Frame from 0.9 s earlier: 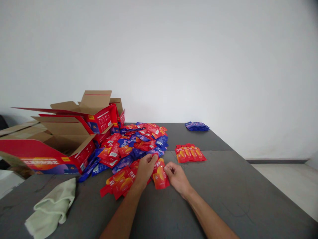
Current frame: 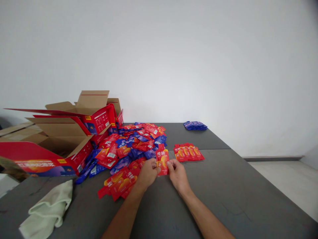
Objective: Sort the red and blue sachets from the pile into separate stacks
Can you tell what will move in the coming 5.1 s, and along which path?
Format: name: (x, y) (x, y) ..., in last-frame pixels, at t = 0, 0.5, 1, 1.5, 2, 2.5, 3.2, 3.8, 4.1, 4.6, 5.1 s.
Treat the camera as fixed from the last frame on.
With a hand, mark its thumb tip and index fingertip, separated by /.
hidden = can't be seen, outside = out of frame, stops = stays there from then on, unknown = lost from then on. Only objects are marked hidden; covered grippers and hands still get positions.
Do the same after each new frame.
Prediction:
red sachet: (162, 161) (160, 157) (168, 153) (175, 153) stops
red sachet: hidden hidden (142, 165) (142, 165) (142, 165) (149, 171) (151, 172) (156, 166) (159, 172) (158, 179) (161, 180)
left hand: (162, 169)/(161, 167) (160, 167)/(160, 163) (165, 167)/(163, 157) (164, 166)/(164, 160) (161, 168)/(163, 162) (150, 169)/(147, 155) (146, 165)/(146, 162) (153, 161)/(157, 161) (158, 165)/(158, 165) (158, 164)/(157, 169) (158, 162)/(157, 167)
right hand: (168, 161)/(168, 164) (161, 174)/(161, 160) (168, 164)/(170, 155) (173, 161)/(177, 155) (173, 161)/(177, 154) (160, 171)/(158, 164) (159, 180)/(154, 170) (166, 161)/(164, 163) (166, 160)/(164, 166) (162, 163)/(160, 167) (163, 163)/(162, 168)

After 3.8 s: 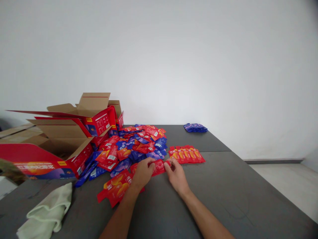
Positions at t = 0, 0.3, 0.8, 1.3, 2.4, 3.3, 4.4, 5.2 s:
red sachet: (157, 168) (160, 175) (159, 182) (161, 182) (152, 172) (154, 164) (157, 165) (193, 150)
left hand: (154, 163)/(158, 163) (158, 167)/(159, 168) (158, 167)/(157, 171) (159, 164)/(157, 170) (149, 156)/(148, 163) (153, 158)/(154, 161) (151, 156)/(153, 159) (162, 162)/(160, 156)
right hand: (166, 163)/(165, 165) (166, 163)/(165, 169) (163, 166)/(161, 170) (164, 165)/(163, 170) (152, 184)/(155, 189) (160, 179)/(158, 171) (159, 177)/(159, 163) (192, 155)/(195, 152)

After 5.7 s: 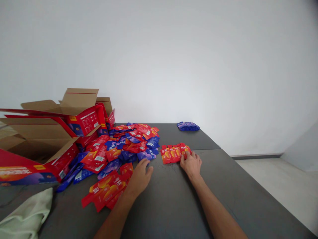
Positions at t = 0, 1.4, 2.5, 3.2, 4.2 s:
red sachet: (127, 171) (146, 168) (153, 160) (154, 160) (149, 182)
left hand: (151, 166)/(151, 160) (139, 161)/(139, 155) (147, 164)/(144, 161) (151, 168)/(148, 166) (149, 162)/(148, 165)
right hand: (183, 156)/(186, 152) (154, 165)/(151, 173) (159, 162)/(158, 170) (152, 168)/(151, 167) (150, 169)/(151, 176)

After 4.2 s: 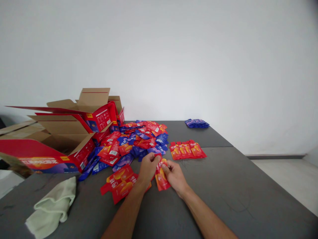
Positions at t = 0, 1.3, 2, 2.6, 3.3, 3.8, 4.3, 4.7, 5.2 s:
red sachet: (161, 175) (164, 156) (192, 148) stops
red sachet: (124, 191) (124, 191) (124, 191) (124, 191) (139, 191) (139, 194) (149, 182) (156, 178) (160, 169)
left hand: (161, 157)/(160, 160) (162, 157)/(162, 153) (179, 166)/(179, 158) (178, 168)/(178, 157) (151, 178)/(153, 177) (148, 178)/(154, 175) (153, 164)/(155, 163) (158, 159)/(155, 165) (160, 159)/(161, 164)
right hand: (162, 164)/(163, 170) (164, 168)/(167, 158) (191, 153)/(194, 149) (187, 154)/(191, 150) (163, 173)/(160, 171) (160, 174)/(158, 177) (158, 170)/(157, 170) (161, 165)/(162, 170) (164, 162)/(166, 171)

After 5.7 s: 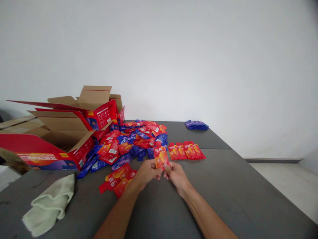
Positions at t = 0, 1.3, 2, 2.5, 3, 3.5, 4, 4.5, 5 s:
red sachet: (161, 159) (157, 166) (163, 157) (178, 149) (185, 150) stops
red sachet: (123, 187) (123, 187) (123, 187) (123, 187) (123, 187) (123, 187) (121, 187) (149, 181) (160, 167)
left hand: (163, 168)/(164, 167) (154, 154)/(155, 159) (161, 160)/(161, 157) (164, 162)/(162, 156) (163, 164)/(162, 157) (157, 166)/(159, 159) (142, 173)/(145, 169) (153, 160)/(153, 159) (159, 163)/(158, 164)
right hand: (163, 163)/(163, 171) (161, 165)/(165, 175) (162, 169)/(165, 159) (178, 158)/(180, 150) (185, 157)/(187, 150) (181, 157)/(184, 150) (159, 172)/(156, 164) (158, 167)/(154, 169) (164, 160)/(164, 166)

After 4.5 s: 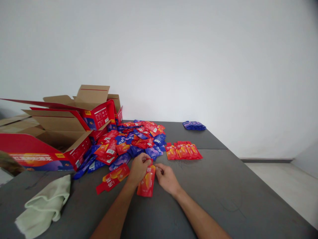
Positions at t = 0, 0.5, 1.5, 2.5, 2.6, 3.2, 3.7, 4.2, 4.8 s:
red sachet: (147, 181) (158, 166) (157, 158) (161, 154) (163, 153) (178, 150) stops
left hand: (150, 160)/(151, 159) (156, 163)/(156, 164) (155, 160)/(156, 161) (160, 161)/(161, 158) (161, 161)/(160, 158) (160, 163)/(160, 161) (159, 165)/(160, 162) (150, 166)/(154, 160) (122, 178)/(124, 165)
right hand: (156, 167)/(152, 169) (162, 160)/(162, 166) (160, 166)/(162, 160) (162, 165)/(164, 157) (164, 162)/(167, 155) (176, 155)/(179, 153) (176, 156)/(179, 153) (164, 162)/(164, 157) (133, 173)/(131, 169)

